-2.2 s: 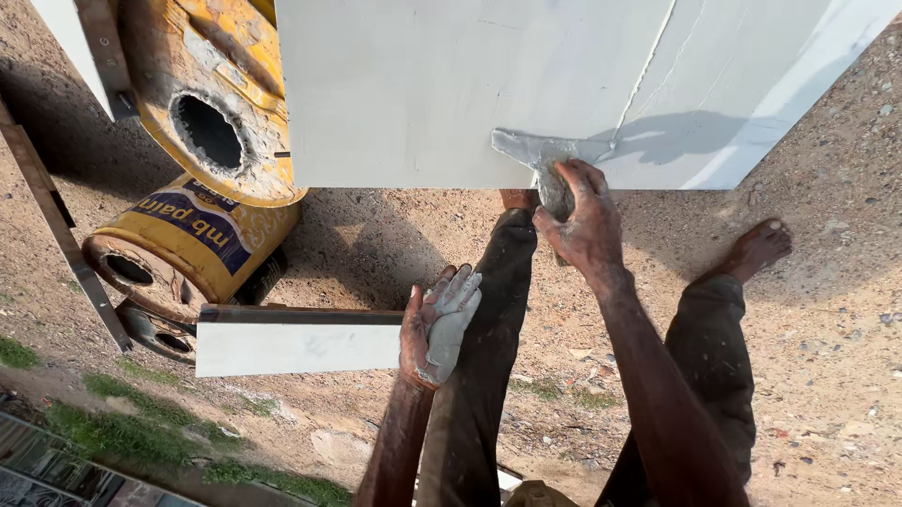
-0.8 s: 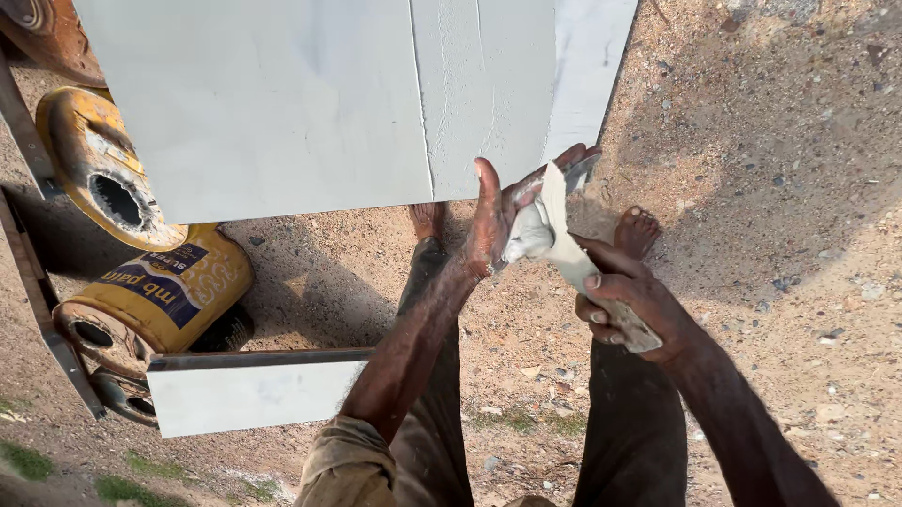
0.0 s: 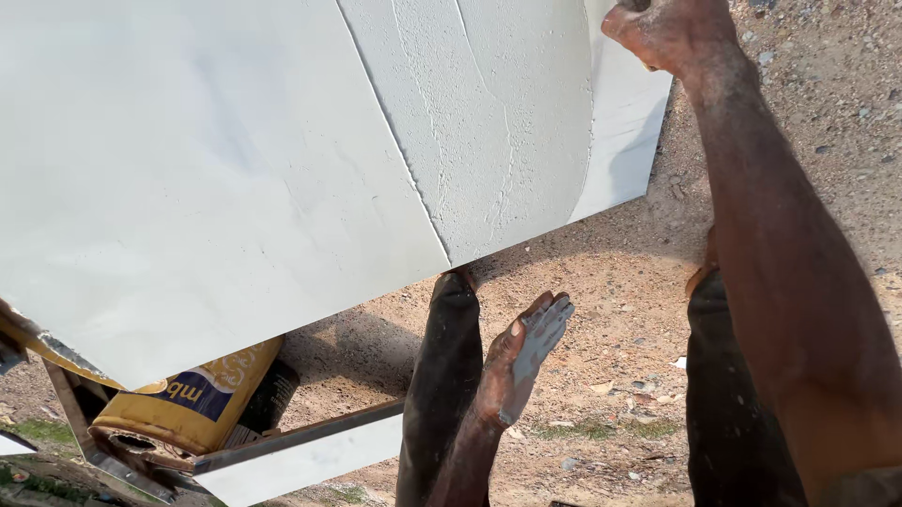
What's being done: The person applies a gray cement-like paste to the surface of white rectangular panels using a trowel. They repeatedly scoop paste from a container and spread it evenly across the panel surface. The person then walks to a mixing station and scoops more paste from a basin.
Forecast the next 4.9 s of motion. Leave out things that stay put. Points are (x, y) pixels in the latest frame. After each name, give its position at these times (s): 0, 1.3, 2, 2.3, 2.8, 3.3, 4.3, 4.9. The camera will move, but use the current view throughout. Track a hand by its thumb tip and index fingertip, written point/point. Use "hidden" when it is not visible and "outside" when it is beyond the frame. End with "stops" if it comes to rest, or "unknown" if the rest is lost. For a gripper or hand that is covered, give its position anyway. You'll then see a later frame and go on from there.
T-shaped putty scraper: hidden (574, 214) (521, 382) (556, 361) (379, 31) (374, 31) (509, 323) (684, 454)
lump of gray putty: (540, 342) (496, 339) (526, 322) (450, 336) (439, 318) (436, 319) (400, 410) (640, 349)
left hand: (516, 321)/(547, 296) (479, 319)/(498, 290) (466, 311)/(516, 285) (367, 310)/(438, 260) (384, 277)/(436, 246) (386, 274)/(438, 243) (348, 379)/(391, 341) (563, 309)/(653, 271)
right hand: (608, 35)/outside (553, 253)/(584, 213) (531, 448)/(530, 385) (562, 406)/(552, 348) (385, 83)/outside (368, 68)/outside (506, 363)/(514, 309) outside/(727, 479)

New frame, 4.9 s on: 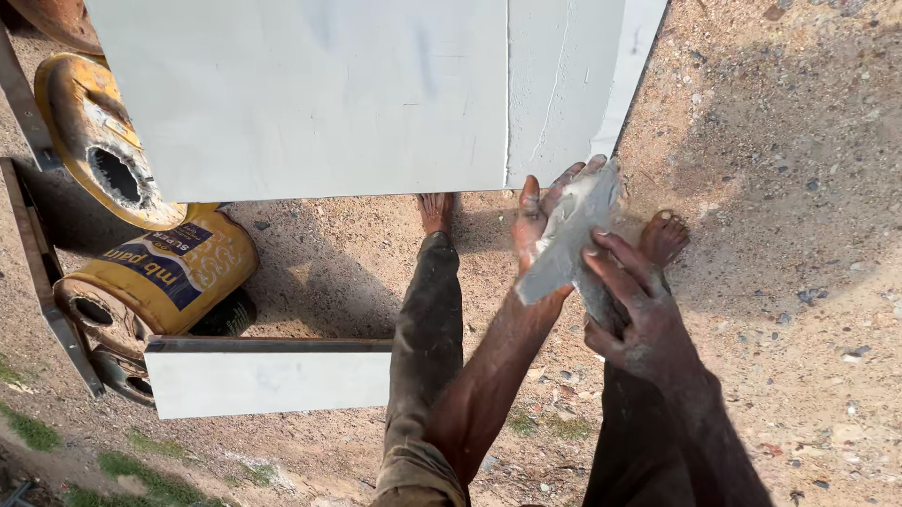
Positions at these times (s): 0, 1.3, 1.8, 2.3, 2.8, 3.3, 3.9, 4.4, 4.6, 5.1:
T-shaped putty scraper: (578, 253) (623, 57) (625, 62) (634, 60) outside (632, 1) outside (639, 6) outside (594, 134)
lump of gray putty: (567, 214) (496, 242) (504, 227) (519, 223) (515, 219) (502, 214) (513, 214) (520, 213) (515, 210) (509, 213)
left hand: (523, 176)/(584, 158) (486, 195)/(513, 204) (493, 180)/(522, 190) (508, 178)/(535, 187) (505, 175)/(529, 184) (491, 166)/(518, 178) (503, 167)/(530, 178) (508, 166)/(535, 176) (503, 163)/(530, 173) (499, 171)/(512, 176)
right hand: (589, 326)/(599, 258) (608, 91)/(636, 38) (606, 109)/(638, 70) (616, 106)/(648, 60) (616, 37)/outside (611, 34)/outside (612, 50)/outside (619, 55)/outside (619, 36)/outside (574, 170)/(602, 132)

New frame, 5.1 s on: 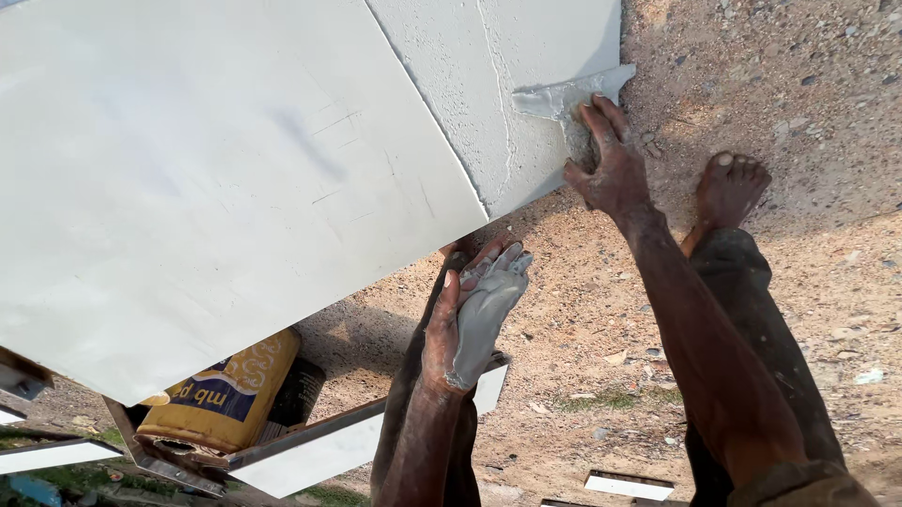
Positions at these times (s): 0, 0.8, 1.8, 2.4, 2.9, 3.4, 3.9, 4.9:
T-shaped putty scraper: (578, 113) (574, 207) (642, 304) (454, 90) (183, 51) outside outside (560, 282)
lump of gray putty: (486, 313) (484, 331) (441, 310) (464, 354) (470, 313) (476, 310) (469, 310) (434, 316)
left hand: (447, 277)/(478, 244) (449, 291)/(485, 265) (333, 327)/(403, 229) (393, 302)/(466, 271) (423, 271)/(469, 248) (427, 262)/(482, 237) (422, 263)/(474, 240) (404, 281)/(434, 248)
right hand: (568, 168)/(587, 106) (568, 249)/(585, 198) (651, 361)/(639, 269) (494, 157)/(461, 84) (293, 95)/(196, 44) (445, 36)/outside (376, 34)/outside (566, 329)/(566, 265)

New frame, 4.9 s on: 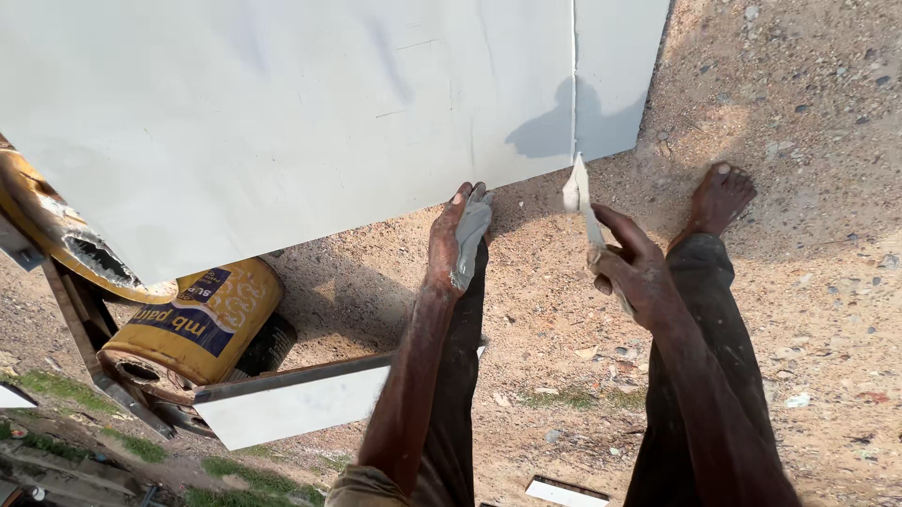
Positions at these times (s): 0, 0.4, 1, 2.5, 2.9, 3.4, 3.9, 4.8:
T-shaped putty scraper: (591, 223) (729, 224) (578, 6) (586, 207) (795, 235) (655, 206) (743, 112) outside
lump of gray putty: (471, 239) (593, 216) (482, 242) (468, 241) (591, 236) (526, 172) (549, 194) (529, 226)
left hand: (457, 196)/(479, 182) (537, 146)/(620, 118) (416, 202)/(488, 174) (423, 209)/(470, 189) (521, 182)/(621, 159) (421, 156)/(517, 82) (472, 163)/(566, 119) (478, 183)/(544, 179)
right hand: (592, 260)/(595, 212) (717, 280)/(713, 195) (573, 80)/(602, 9) (585, 249)/(594, 205) (835, 294)/(752, 239) (663, 258)/(666, 194) (747, 144)/(733, 104) outside

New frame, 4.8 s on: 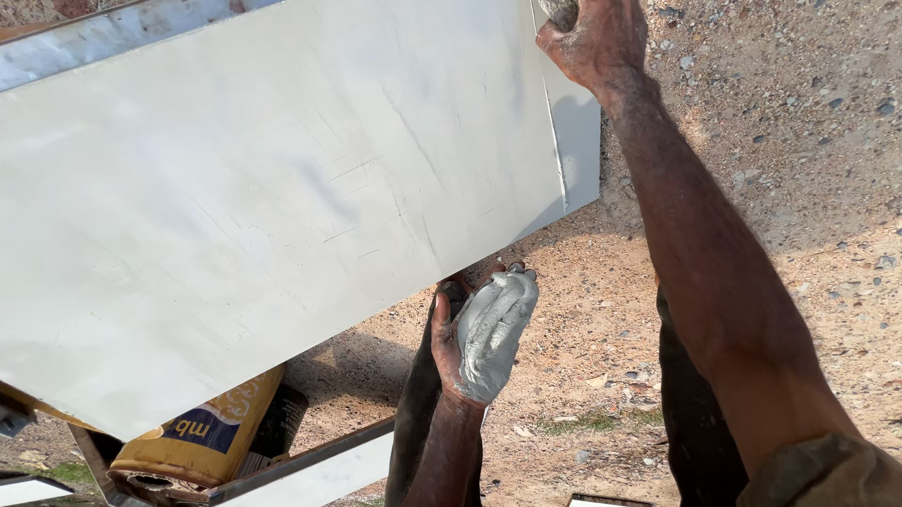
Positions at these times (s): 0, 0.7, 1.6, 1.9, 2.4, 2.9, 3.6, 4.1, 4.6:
T-shaped putty scraper: (558, 10) (563, 267) outside hidden outside outside outside outside outside
lump of gray putty: (495, 332) (469, 334) outside hidden hidden outside outside outside outside
left hand: (435, 298)/(503, 277) (408, 313)/(474, 283) outside unknown
right hand: (543, 39)/outside (576, 303)/(571, 261) outside unknown

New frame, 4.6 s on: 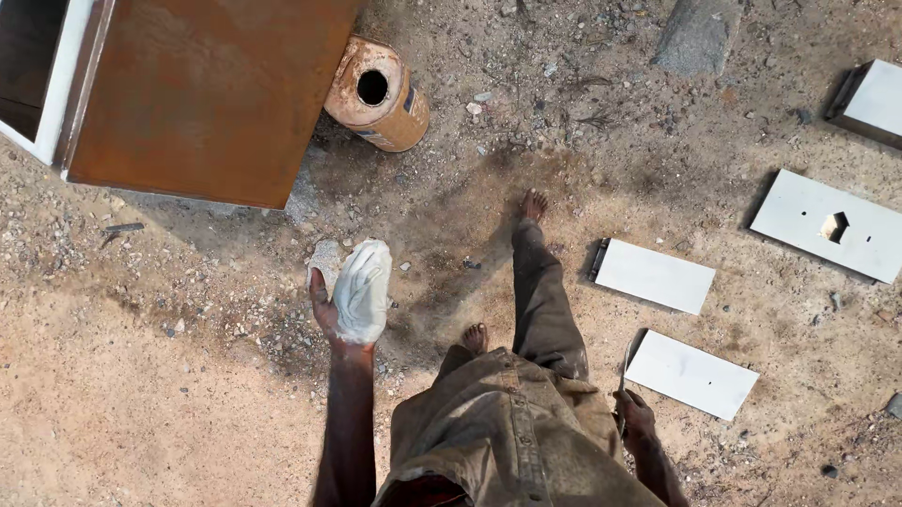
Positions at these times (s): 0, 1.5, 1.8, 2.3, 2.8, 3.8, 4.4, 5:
T-shaped putty scraper: (623, 383) outside outside outside outside outside outside outside
lump of gray putty: (362, 292) outside outside outside outside outside outside outside
left hand: (311, 273)/(365, 250) outside outside outside outside outside outside outside
right hand: (615, 380)/(613, 381) outside outside outside outside outside outside outside

